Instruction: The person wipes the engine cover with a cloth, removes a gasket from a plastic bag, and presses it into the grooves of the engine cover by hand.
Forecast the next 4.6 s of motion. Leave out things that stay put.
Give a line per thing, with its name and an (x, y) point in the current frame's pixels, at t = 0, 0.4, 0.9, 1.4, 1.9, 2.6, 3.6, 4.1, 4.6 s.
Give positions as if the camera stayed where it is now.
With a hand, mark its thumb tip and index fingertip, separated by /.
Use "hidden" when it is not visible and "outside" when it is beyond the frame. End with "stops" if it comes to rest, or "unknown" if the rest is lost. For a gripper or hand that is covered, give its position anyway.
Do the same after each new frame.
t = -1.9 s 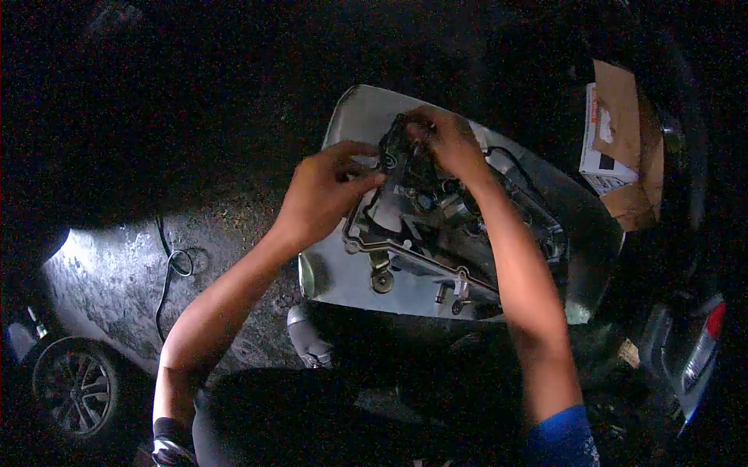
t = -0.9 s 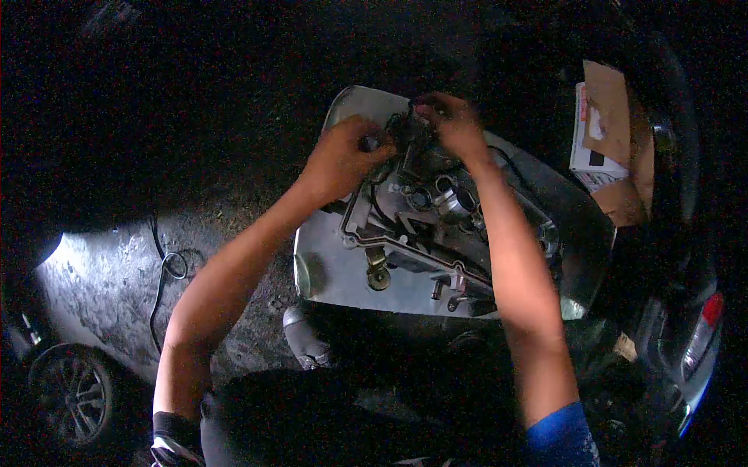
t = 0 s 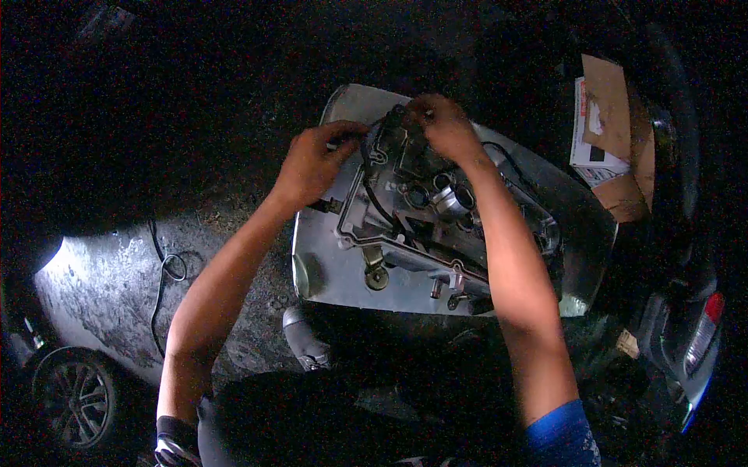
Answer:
black rubber gasket: (430, 181) (482, 197) (537, 258) (539, 256) (474, 240) (415, 205) (491, 185) hidden hidden
left hand: (353, 143)/(361, 131) (404, 166)/(406, 144) (523, 225)/(522, 197) (509, 242)/(517, 184) (421, 184)/(428, 174) (357, 152)/(368, 141) (430, 174)/(423, 151) unknown
right hand: (414, 112)/(412, 103) (510, 111)/(499, 99) (547, 272)/(557, 240) (561, 218)/(560, 193) (503, 205)/(500, 188) (432, 124)/(431, 118) (545, 135)/(536, 116) unknown

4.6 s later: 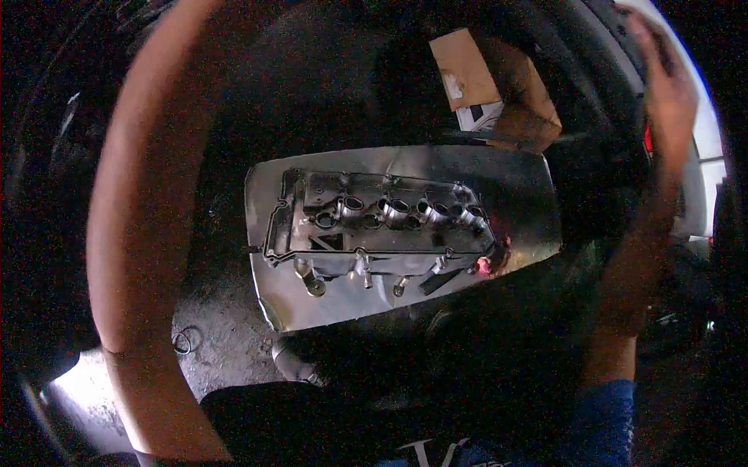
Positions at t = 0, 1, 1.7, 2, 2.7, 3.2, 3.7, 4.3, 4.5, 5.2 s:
black rubber gasket: (384, 125) (357, 132) (290, 195) (283, 194) (279, 197) (270, 201) (287, 206) (305, 228) (314, 223) (317, 210)
left hand: outside (323, 80)/(341, 69) (282, 136)/(299, 119) (284, 142)/(297, 122) (265, 154)/(277, 131) (267, 159)/(275, 136) (262, 170)/(266, 152) (270, 194)/(270, 179) (262, 212)/(259, 198) (264, 190)/(260, 193)
right hand: (620, 28)/(611, 13) (395, 161)/(399, 136) (309, 228)/(310, 214) (292, 230)/(295, 219) (289, 227)/(294, 213) (292, 224)/(291, 215) (278, 239)/(278, 224) (275, 170)/(277, 159) (277, 174)/(278, 165) (281, 170)/(276, 160)

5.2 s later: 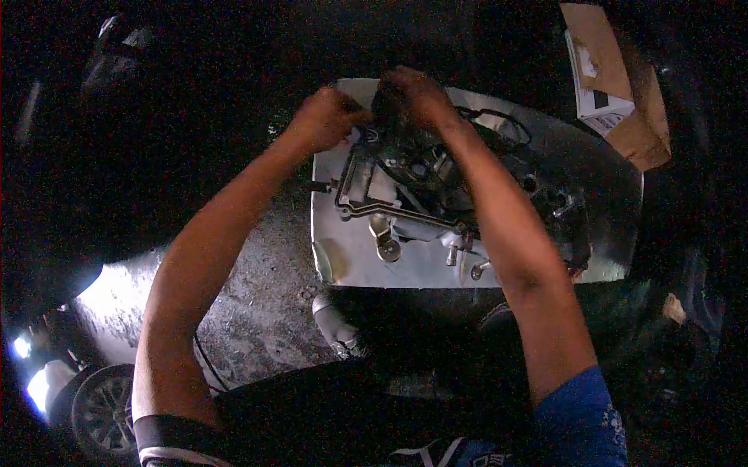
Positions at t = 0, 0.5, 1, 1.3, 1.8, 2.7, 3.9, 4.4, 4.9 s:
black rubber gasket: (435, 163) (437, 155) (436, 152) (442, 142) (439, 148) (443, 153) (470, 166) (473, 155) (487, 202)
left hand: (368, 117)/(357, 120) (374, 111)/(368, 111) (375, 112)/(367, 112) (380, 104)/(371, 101) (388, 89)/(385, 89) (388, 86)/(392, 89) (434, 98)/(405, 96) (421, 113)/(402, 106) (423, 113)/(393, 110)
right hand: (391, 95)/(385, 80) (394, 91)/(387, 75) (398, 95)/(384, 80) (405, 84)/(400, 73) (405, 80)/(405, 76) (428, 87)/(430, 81) (506, 119)/(513, 107) (544, 144)/(555, 121) (572, 288)/(593, 265)

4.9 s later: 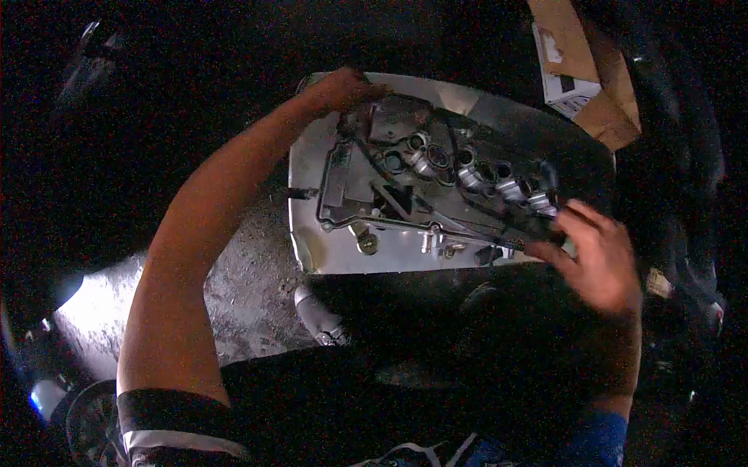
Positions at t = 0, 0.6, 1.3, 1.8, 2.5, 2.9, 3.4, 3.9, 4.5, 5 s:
black rubber gasket: (450, 175) (438, 169) (362, 153) (377, 157) (377, 164) (381, 164) (386, 164) (385, 164) (381, 158) (396, 160)
left hand: (385, 100)/(358, 100) (334, 96)/(335, 113) (305, 138)/(309, 139) (299, 141)/(307, 141) (302, 143)/(308, 140) (291, 142)/(300, 142) (305, 146)/(308, 142) (298, 153)/(303, 141) (307, 154)/(305, 148) (303, 151)/(306, 147)
right hand: (540, 244)/(558, 221) (556, 224)/(561, 204) (369, 164)/(371, 137) (313, 160)/(312, 149) (309, 169)/(311, 162) (317, 166)/(316, 156) (318, 171)/(319, 160) (321, 173)/(321, 160) (394, 171)/(400, 140) (434, 160)/(433, 148)

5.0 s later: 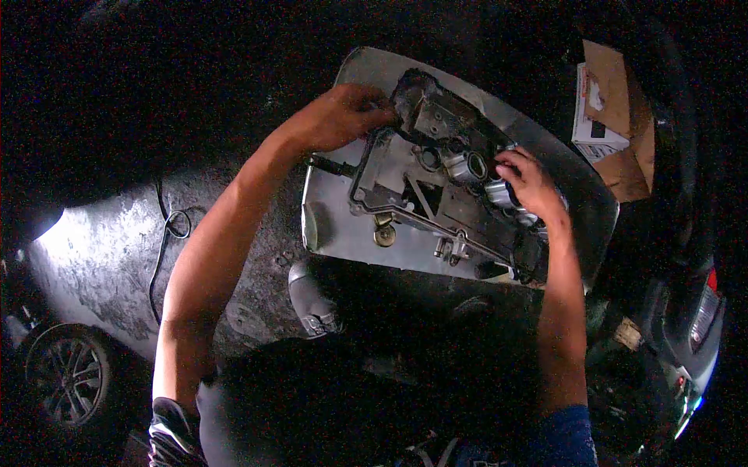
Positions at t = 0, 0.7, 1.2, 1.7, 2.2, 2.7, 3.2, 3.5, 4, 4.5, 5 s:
black rubber gasket: (473, 158) (472, 161) (450, 175) (437, 197) (439, 186) (464, 181) (468, 187) (468, 190) (472, 183) (476, 173) (482, 181)
metal engine valve cover: (458, 181) (458, 181) (458, 181) (462, 188) (469, 181) (476, 179) (470, 177) stops
left hand: (393, 114)/(389, 112) (407, 146)/(394, 112) (409, 136)/(395, 113) (384, 145)/(378, 143) (399, 125)/(394, 119) (400, 116)/(398, 102) (389, 128)/(380, 124) (371, 157)/(362, 144) (372, 177)/(369, 146) (385, 187)/(394, 147) (383, 207)/(415, 187)
right hand: (500, 169)/(499, 157) (470, 186)/(471, 170) (424, 120)/(421, 114) (396, 139)/(398, 135) (415, 122)/(418, 115) (426, 175)/(425, 159) (379, 192)/(379, 170) (383, 190)/(381, 175) (410, 192)/(403, 181) (443, 193)/(441, 183) (450, 212)/(449, 202)

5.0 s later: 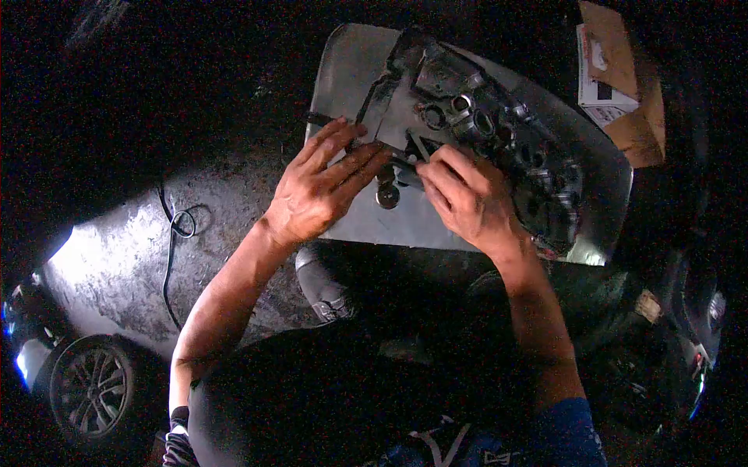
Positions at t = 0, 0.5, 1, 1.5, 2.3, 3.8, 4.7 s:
black rubber gasket: (462, 140) (494, 138) (502, 144) (513, 148) (611, 226) (639, 207) (597, 207)
left hand: (355, 183)/(385, 156) (388, 182)/(425, 153) (405, 184)/(446, 161) (407, 181)/(450, 158) (393, 265)/(446, 242) (574, 243)/(567, 219) (526, 213)/(526, 197)
right hand: (431, 180)/(428, 169) (514, 130)/(512, 122) (519, 89)/(525, 87) (548, 179)/(556, 177) (685, 280)/(681, 259) (666, 199)/(665, 191) (624, 252)/(628, 235)

